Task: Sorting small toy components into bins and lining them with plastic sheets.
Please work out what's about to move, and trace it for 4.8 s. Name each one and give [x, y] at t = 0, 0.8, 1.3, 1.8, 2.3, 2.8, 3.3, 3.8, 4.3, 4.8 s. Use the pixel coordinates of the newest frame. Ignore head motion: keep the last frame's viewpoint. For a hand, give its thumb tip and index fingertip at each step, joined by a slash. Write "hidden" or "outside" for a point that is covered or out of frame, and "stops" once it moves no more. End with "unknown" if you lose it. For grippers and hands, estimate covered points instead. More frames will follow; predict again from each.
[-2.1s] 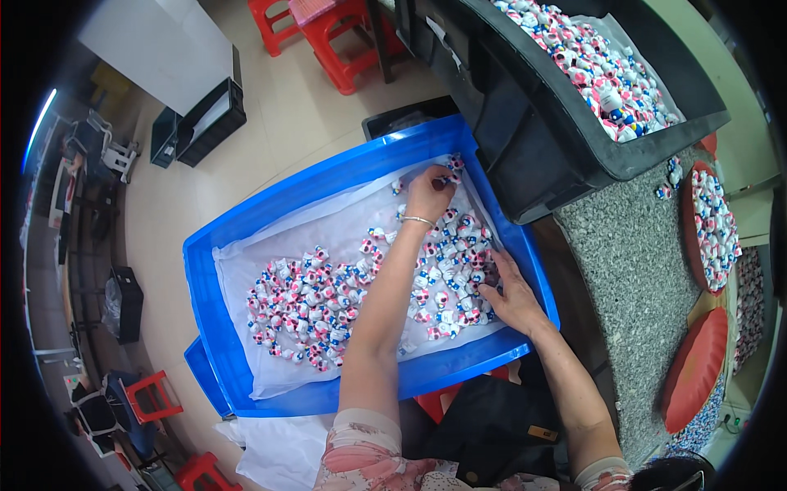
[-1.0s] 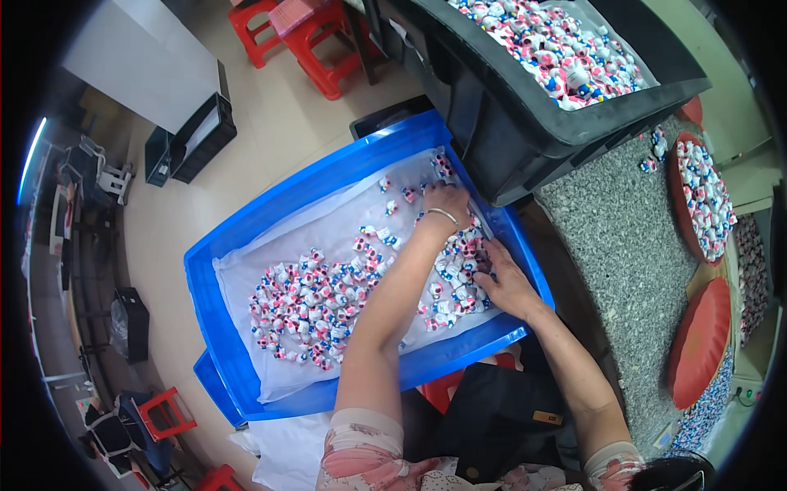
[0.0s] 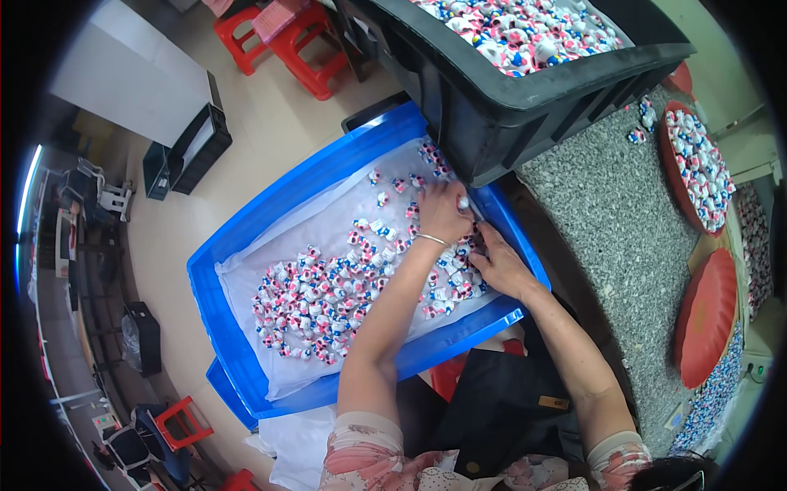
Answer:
small white, pink and blue toy: [464, 203] [447, 179] [447, 179] hidden hidden hidden hidden hidden hidden hidden
small white, pink and blue toy: hidden hidden hidden hidden [455, 211] [448, 194] [446, 194] [449, 193] [449, 193] hidden
small white, pink and blue toy: hidden hidden hidden hidden hidden hidden hidden [458, 227] [444, 212] [459, 208]
left hand: [461, 207]/[462, 192] [434, 247]/[441, 228] [430, 300]/[432, 285] [440, 225]/[444, 211] [449, 214]/[454, 205] [453, 198]/[452, 183] [455, 192]/[453, 187] [450, 230]/[461, 218] [450, 220]/[451, 203] [461, 212]/[459, 202]
right hand: [474, 256]/[482, 223] [481, 251]/[481, 222] [488, 286]/[487, 273] [489, 293]/[486, 281] [484, 294]/[484, 285] [475, 281]/[487, 255] [475, 287]/[487, 257] [474, 283]/[482, 256] [473, 285]/[477, 260] [473, 287]/[478, 262]

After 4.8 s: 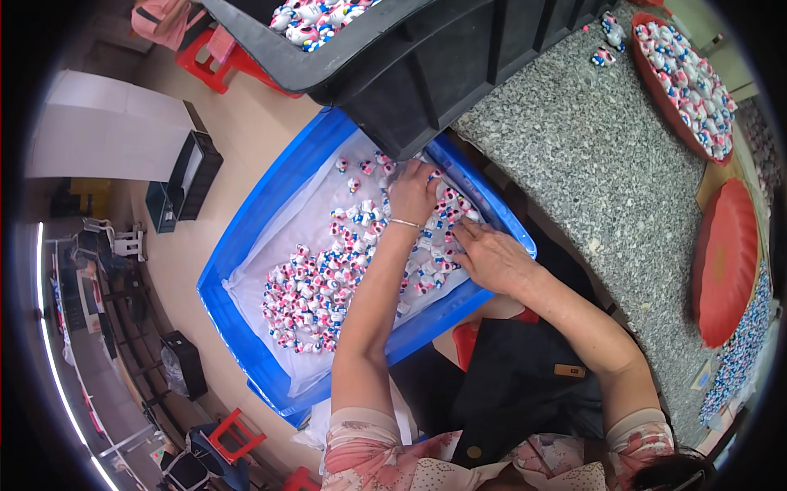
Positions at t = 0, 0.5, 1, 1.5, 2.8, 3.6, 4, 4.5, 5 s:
small white, pink and blue toy: [450, 195] [450, 195] [431, 187] [425, 171] stops
small white, pink and blue toy: hidden hidden hidden hidden hidden [463, 204] [463, 204] [460, 206] [447, 196]
left hand: [437, 179]/[433, 170] [452, 201]/[447, 187] [433, 194]/[440, 178] [423, 182]/[421, 168] [422, 175]/[419, 168] [436, 202]/[436, 190] [434, 224]/[425, 220] [459, 211]/[460, 199] [450, 200]/[446, 194]

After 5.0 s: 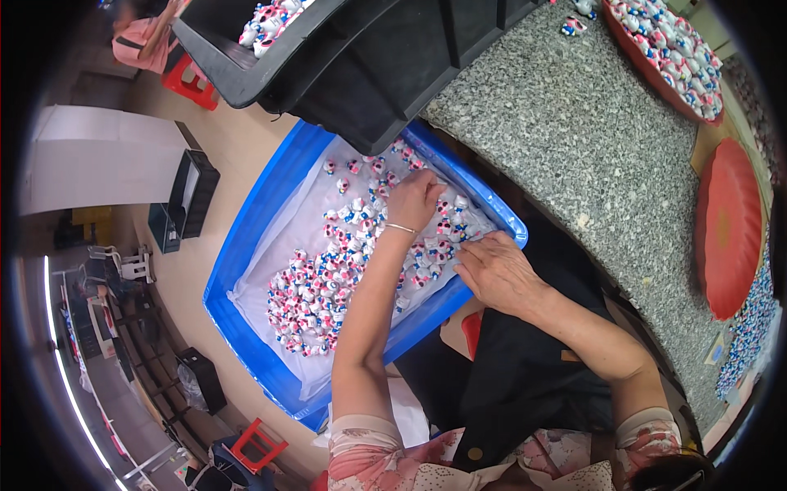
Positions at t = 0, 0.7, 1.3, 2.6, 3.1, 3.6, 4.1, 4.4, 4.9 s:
small white, pink and blue toy: [461, 203] [455, 204] [450, 188] [439, 185] stops
small white, pink and blue toy: hidden hidden hidden hidden [457, 222] [447, 217] [475, 220] [474, 217] [476, 214]
left hand: [441, 190]/[436, 185] [455, 210]/[452, 195] [451, 203]/[448, 186] [454, 214]/[451, 205] [458, 226]/[453, 217] [443, 227]/[452, 206] [470, 223]/[476, 217] [467, 221]/[469, 216] [471, 241]/[471, 226]
right hand: [461, 272]/[464, 257] [462, 271]/[464, 257] [459, 274]/[464, 260] [462, 278]/[466, 258] [470, 302]/[467, 263] [495, 326]/[489, 289] stops

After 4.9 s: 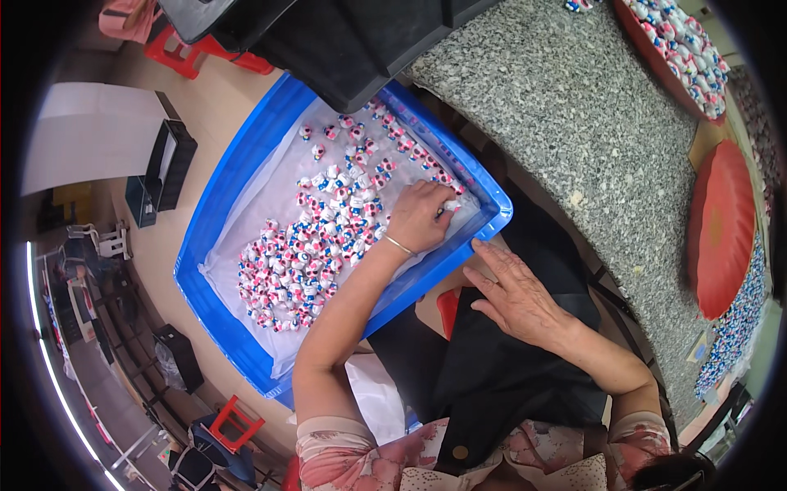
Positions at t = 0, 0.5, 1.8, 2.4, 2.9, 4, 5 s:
white plastic liner sheet: [309, 214] [309, 214] [309, 214] [309, 214] [309, 214] [298, 220] [292, 219]
small white, pink and blue toy: [451, 206] [467, 198] [465, 201] hidden hidden hidden hidden
small white, pink and blue toy: hidden hidden [442, 200] [471, 208] [470, 191] hidden hidden
left hand: [450, 215]/[451, 199] [461, 198]/[458, 192] [435, 209]/[437, 194] [466, 213]/[471, 202] [473, 206]/[476, 199] [341, 114]/[336, 107] [326, 111]/[323, 103]

